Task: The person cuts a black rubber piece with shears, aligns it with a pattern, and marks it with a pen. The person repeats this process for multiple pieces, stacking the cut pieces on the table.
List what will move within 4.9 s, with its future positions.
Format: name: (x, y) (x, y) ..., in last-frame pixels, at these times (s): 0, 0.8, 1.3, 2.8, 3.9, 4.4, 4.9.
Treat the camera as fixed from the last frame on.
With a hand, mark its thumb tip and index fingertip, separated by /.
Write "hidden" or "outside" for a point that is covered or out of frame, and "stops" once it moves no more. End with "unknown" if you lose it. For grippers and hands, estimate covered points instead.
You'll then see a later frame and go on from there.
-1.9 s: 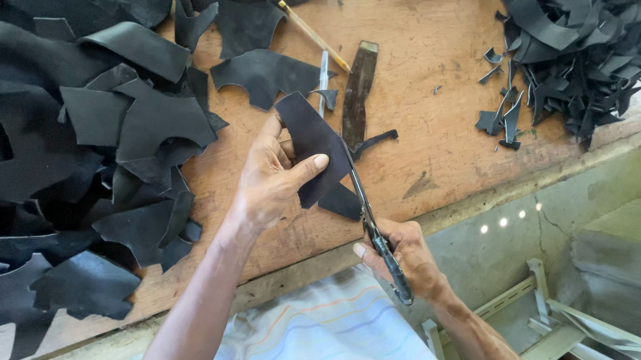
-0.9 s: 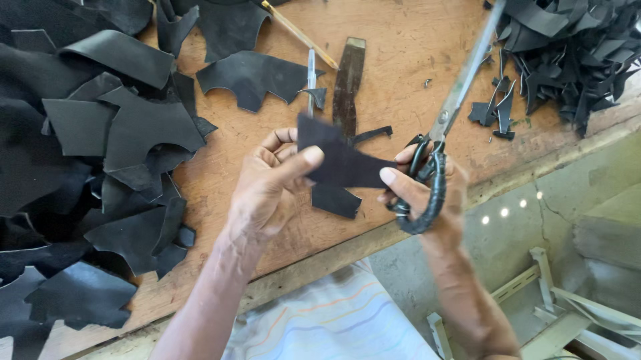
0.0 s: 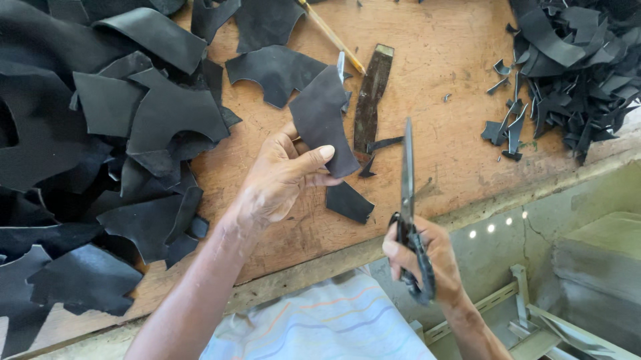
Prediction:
black-handled shears: (408, 212) (375, 226) (370, 223) (370, 223) (369, 223) (367, 225) (371, 218)
left hand: (330, 148)/(335, 123) (337, 157)/(332, 117) (339, 155)/(329, 115) (338, 152)/(332, 121) (334, 147)/(324, 114) (332, 143)/(330, 116) (337, 154)/(333, 123)
right hand: (388, 245)/(390, 249) (365, 264)/(366, 259) (358, 261)/(365, 262) (361, 258)/(367, 261) (361, 257)/(367, 263) (355, 265)/(360, 263) (357, 252)/(366, 254)

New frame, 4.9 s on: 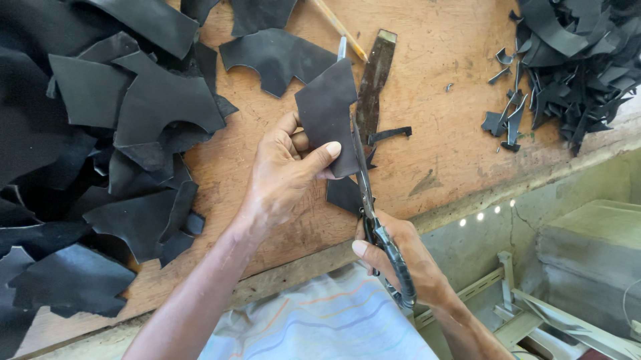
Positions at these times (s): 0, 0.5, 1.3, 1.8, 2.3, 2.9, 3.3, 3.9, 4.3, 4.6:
long black rubber piece: (329, 117) (327, 118) (327, 120) (336, 130) (337, 131) (339, 141) (340, 152) (341, 154) stops
left hand: (335, 145)/(330, 113) (336, 146)/(330, 117) (333, 141)/(326, 113) (338, 144)/(338, 118) (336, 144)/(338, 122) (335, 144)/(338, 126) (338, 143)/(347, 131) (339, 138)/(355, 129) (341, 141)/(356, 132) (340, 145)/(357, 138)
right hand: (356, 245)/(364, 247) (355, 240)/(367, 249) (354, 243)/(367, 251) (352, 231)/(363, 237) (356, 233)/(363, 241) (358, 241)/(369, 253) (350, 232)/(357, 234) (358, 231)/(367, 239) (362, 234)/(371, 243) (364, 236)/(374, 245)

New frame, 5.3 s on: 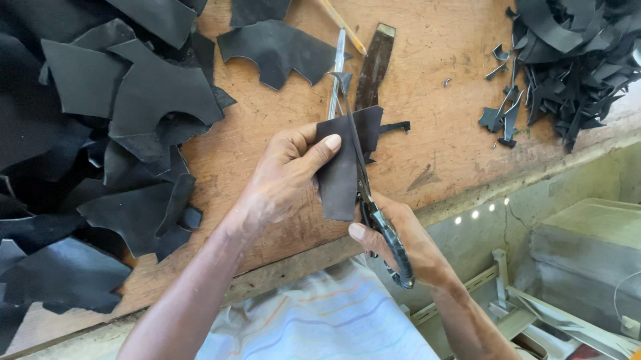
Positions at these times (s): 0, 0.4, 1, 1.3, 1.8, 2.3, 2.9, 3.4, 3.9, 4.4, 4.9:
long black rubber piece: (340, 163) (341, 163) (340, 164) (341, 170) (344, 174) (345, 173) (355, 173) (360, 170) (360, 166) (357, 165) (351, 163)
left hand: (339, 137)/(355, 138) (337, 136)/(356, 144) (334, 135)/(355, 141) (337, 140)/(357, 144) (343, 143)/(361, 150) (340, 143)/(343, 138) (341, 143)/(346, 136) (345, 142)/(351, 135) stops
right hand: (352, 228)/(348, 216) (357, 225)/(357, 224) (359, 229)/(369, 233) (362, 231)/(354, 218) (361, 224)/(357, 213) (362, 228)/(363, 225) (355, 226)/(355, 222) (356, 224)/(354, 223) (355, 222)/(356, 224) (354, 220)/(354, 220) (354, 219)/(357, 225)

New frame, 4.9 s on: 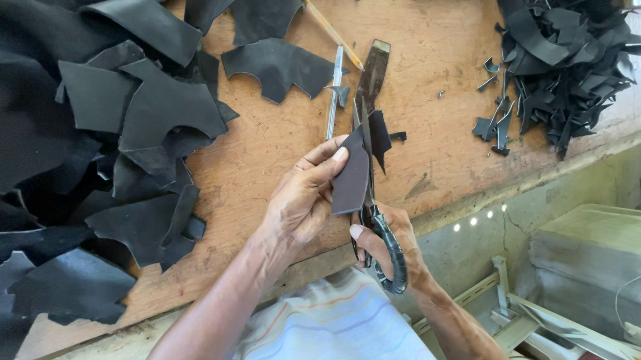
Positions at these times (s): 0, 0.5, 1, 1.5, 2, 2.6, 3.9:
black-handled shears: (369, 192) (382, 190) (420, 117) stops
long black rubber piece: (351, 172) (350, 180) (285, 200) (279, 190) (301, 179) (285, 176) (330, 183)
short tapered black rubber piece: hidden hidden (343, 194) (343, 194) (358, 188) (291, 207) (255, 205)
left hand: (339, 152)/(351, 140) (335, 157)/(346, 141) (268, 201)/(260, 173) (255, 196)/(237, 174) (268, 181)/(253, 153) (210, 189)/(193, 167) (255, 240)/(273, 198)
right hand: (354, 228)/(357, 233) (366, 219)/(367, 229) (396, 155)/(424, 153) (360, 201)/(379, 168) (351, 216)/(370, 179) (307, 232)/(306, 177) (334, 210)/(325, 167)

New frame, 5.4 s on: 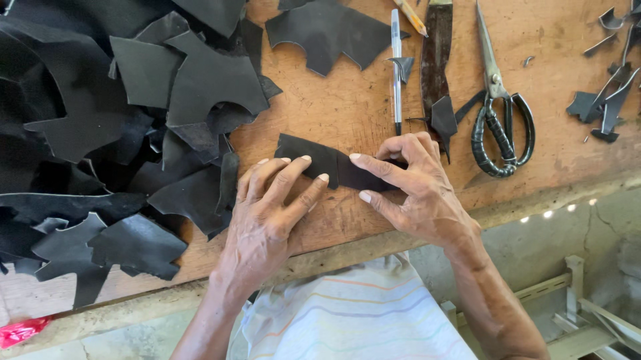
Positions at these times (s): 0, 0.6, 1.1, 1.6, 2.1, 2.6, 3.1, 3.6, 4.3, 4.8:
short tapered black rubber piece: (306, 159) (306, 158) (305, 158) (302, 159) (303, 164) (303, 164) (303, 164) (308, 160) (311, 166) (320, 170)
left hand: (308, 217)/(323, 182) (311, 219)/(324, 182) (315, 206)/(331, 168) (288, 210)/(330, 168) (301, 216)/(301, 194) (298, 223)/(293, 224) (300, 220)/(293, 222) (322, 182)/(326, 150) (318, 183)/(325, 161) (327, 182)/(330, 160)
right hand: (364, 200)/(356, 160) (361, 201)/(352, 160) (361, 201)/(353, 158) (361, 202)/(357, 157) (462, 188)/(463, 183) (446, 185)/(444, 179) (443, 187)/(441, 181) (384, 194)/(396, 159) outside outside

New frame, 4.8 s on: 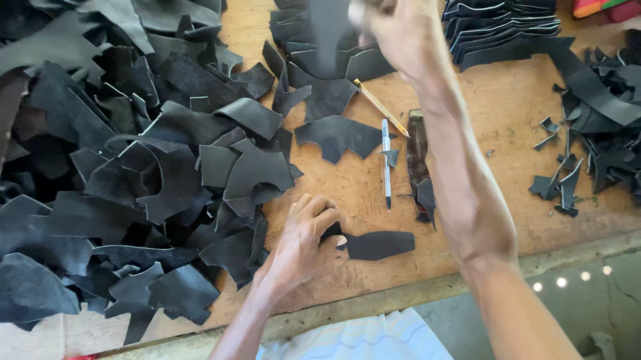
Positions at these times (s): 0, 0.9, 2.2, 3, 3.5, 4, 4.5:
long black rubber piece: (379, 244) (379, 244) (379, 244) (404, 122) (364, 67) (361, 56) (381, 46)
short tapered black rubber piece: (332, 232) (335, 226) (313, 222) (337, 140) (326, 65) (323, 56) (317, 48)
yellow pencil: (382, 108) (382, 108) (446, 166) (446, 179) stops
flared black rubber scrap: (327, 98) (295, 107) hidden hidden hidden hidden hidden
curled black rubber scrap: (284, 88) (247, 76) (276, 87) (280, 83) hidden hidden hidden
left hand: (337, 243)/(340, 223) (334, 234)/(343, 211) (302, 155)/(307, 130) (323, 144)/(342, 138) (329, 61)/(352, 21) (331, 52)/(352, 30) (288, 100)/(300, 76)
right hand: (332, 12)/(338, 4) (271, 131)/(242, 94) (420, 99)/(425, 94) (405, 129)/(405, 113) (354, 58)/(359, 33) (340, 58)/(330, 32) (351, 146)/(352, 115)

